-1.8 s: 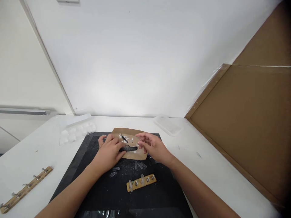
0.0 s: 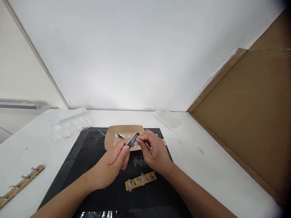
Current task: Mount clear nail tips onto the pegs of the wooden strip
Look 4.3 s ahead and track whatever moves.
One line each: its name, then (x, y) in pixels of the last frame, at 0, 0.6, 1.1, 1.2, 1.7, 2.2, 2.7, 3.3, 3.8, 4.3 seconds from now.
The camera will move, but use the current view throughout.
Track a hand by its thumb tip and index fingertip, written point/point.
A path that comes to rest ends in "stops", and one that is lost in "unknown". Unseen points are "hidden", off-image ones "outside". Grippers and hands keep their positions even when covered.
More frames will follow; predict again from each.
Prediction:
black nail file: (130, 143) (130, 143) (129, 141) (128, 140) (129, 142) (130, 142) (128, 139) (125, 141) (124, 141) (127, 141)
clear nail tip: (137, 140) (137, 139) (135, 136) (132, 140) (132, 141) (130, 143) (136, 138) (135, 140) (133, 142) (136, 136)
left hand: (131, 145)/(133, 153) (129, 145)/(125, 157) (128, 144)/(124, 156) (128, 143)/(124, 156) (128, 144)/(123, 157) (128, 144)/(124, 156) (127, 145)/(127, 140) (125, 143)/(128, 137) (125, 143)/(129, 135) (127, 144)/(132, 141)
right hand: (139, 139)/(138, 142) (139, 139)/(140, 146) (137, 137)/(138, 145) (136, 138)/(137, 145) (136, 137)/(138, 145) (135, 138)/(138, 146) (138, 137)/(138, 139) (136, 140)/(136, 139) (132, 144)/(133, 143) (137, 137)/(137, 136)

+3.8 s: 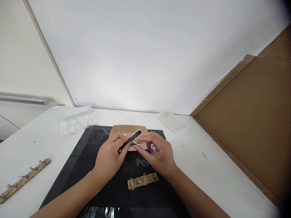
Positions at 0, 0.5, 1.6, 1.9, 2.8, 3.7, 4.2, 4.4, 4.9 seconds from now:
black nail file: (129, 140) (132, 140) (132, 140) (132, 140) (126, 135) (126, 131) (126, 135) (128, 135) (120, 135)
clear nail tip: (138, 142) (141, 136) (138, 134) (137, 134) (144, 133) (143, 134) (143, 133) (143, 135) (138, 140)
left hand: (129, 142)/(134, 135) (132, 143)/(136, 141) (130, 144)/(133, 146) (130, 145)/(133, 146) (125, 138)/(127, 131) (121, 135)/(125, 131) (122, 135)/(127, 130) (124, 136)/(129, 133) (132, 144)/(137, 136)
right hand: (137, 143)/(138, 143) (142, 137)/(142, 136) (139, 137)/(139, 142) (139, 136)/(139, 142) (145, 134)/(146, 135) (143, 135)/(144, 134) (143, 135)/(144, 134) (143, 136)/(144, 135) (138, 141)/(140, 140)

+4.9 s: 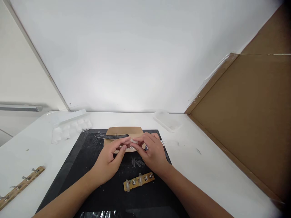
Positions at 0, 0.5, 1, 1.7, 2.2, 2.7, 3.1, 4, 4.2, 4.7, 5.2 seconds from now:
clear nail tip: (132, 141) (133, 148) (134, 155) (135, 162) (135, 161) (134, 180) (134, 183) stops
left hand: (125, 145)/(131, 137) (131, 148)/(132, 144) (134, 154)/(133, 153) (136, 159)/(134, 159) (135, 158)/(132, 161) (119, 149)/(119, 140) (124, 153)/(124, 147) (124, 158)/(125, 159) (125, 159)/(125, 159) (125, 159)/(124, 160) (125, 159)/(125, 156)
right hand: (132, 142)/(133, 141) (130, 150)/(134, 148) (128, 171)/(137, 155) (133, 169)/(135, 156) (134, 168)/(135, 156) (132, 191)/(134, 176) (132, 194)/(133, 179) (131, 192)/(135, 180) (131, 191)/(135, 180) (131, 191)/(134, 179) (133, 202)/(132, 177)

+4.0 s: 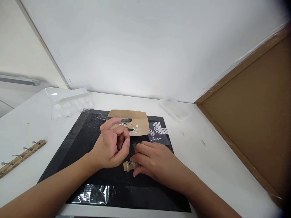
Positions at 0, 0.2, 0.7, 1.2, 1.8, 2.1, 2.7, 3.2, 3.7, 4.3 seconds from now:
left hand: (126, 141)/(127, 142) (127, 141)/(127, 142) (127, 142)/(127, 143) (127, 141)/(128, 139) (126, 142)/(126, 142) (126, 141)/(126, 141) (127, 140)/(127, 141) (126, 136)/(127, 136) (125, 133)/(127, 126) (122, 127)/(123, 125)
right hand: (130, 172)/(135, 162) (130, 171)/(135, 162) (131, 171)/(134, 161) (132, 181)/(133, 159) (135, 173)/(139, 165) (135, 168)/(140, 169) (134, 164)/(142, 171) (133, 164)/(141, 170) (145, 148)/(142, 145) (138, 151)/(136, 142)

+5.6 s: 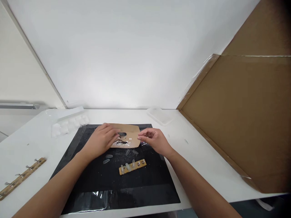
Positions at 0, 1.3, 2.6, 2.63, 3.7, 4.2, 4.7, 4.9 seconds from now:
clear nail tip: (139, 137) (134, 139) (128, 139) (127, 141) (128, 136) (126, 138) (132, 135) (133, 134)
left hand: (118, 137)/(121, 134) (120, 136)/(119, 143) (126, 141)/(120, 156) (126, 141)/(120, 155) (124, 140)/(117, 152) (125, 141)/(120, 152) (122, 140)/(123, 140) (124, 140)/(125, 139)
right hand: (137, 138)/(139, 136) (134, 139)/(136, 141) (129, 135)/(134, 142) (129, 136)/(133, 143) (129, 133)/(134, 141) (128, 134)/(133, 142) (133, 134)/(136, 138) (134, 132)/(137, 137)

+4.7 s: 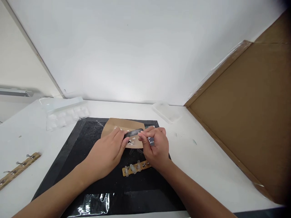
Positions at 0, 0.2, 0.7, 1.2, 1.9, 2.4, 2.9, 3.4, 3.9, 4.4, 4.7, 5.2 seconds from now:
black nail file: (130, 134) (130, 134) (131, 137) (132, 137) (133, 138) (120, 125) (118, 126) (123, 135) (116, 132) stops
clear nail tip: (140, 134) (140, 132) (138, 131) (140, 130) (139, 131) (144, 131) (140, 133) (137, 137) (137, 144) (138, 146) (140, 147) (142, 151)
left hand: (127, 139)/(127, 137) (129, 138)/(130, 137) (132, 139)/(134, 148) (132, 140)/(131, 153) (132, 141)/(129, 154) (120, 129)/(123, 125) (116, 129)/(123, 127) (123, 134)/(126, 134) (133, 144)/(140, 146) (135, 146)/(141, 143) (136, 146)/(143, 148) (137, 151)/(142, 149)
right hand: (141, 132)/(143, 138) (141, 130)/(144, 136) (138, 132)/(141, 138) (140, 131)/(144, 139) (140, 132)/(143, 140) (145, 130)/(148, 135) (140, 132)/(144, 136) (139, 136)/(146, 141) (141, 144)/(149, 152) (142, 146)/(151, 156) (142, 147)/(150, 158) (139, 151)/(151, 162)

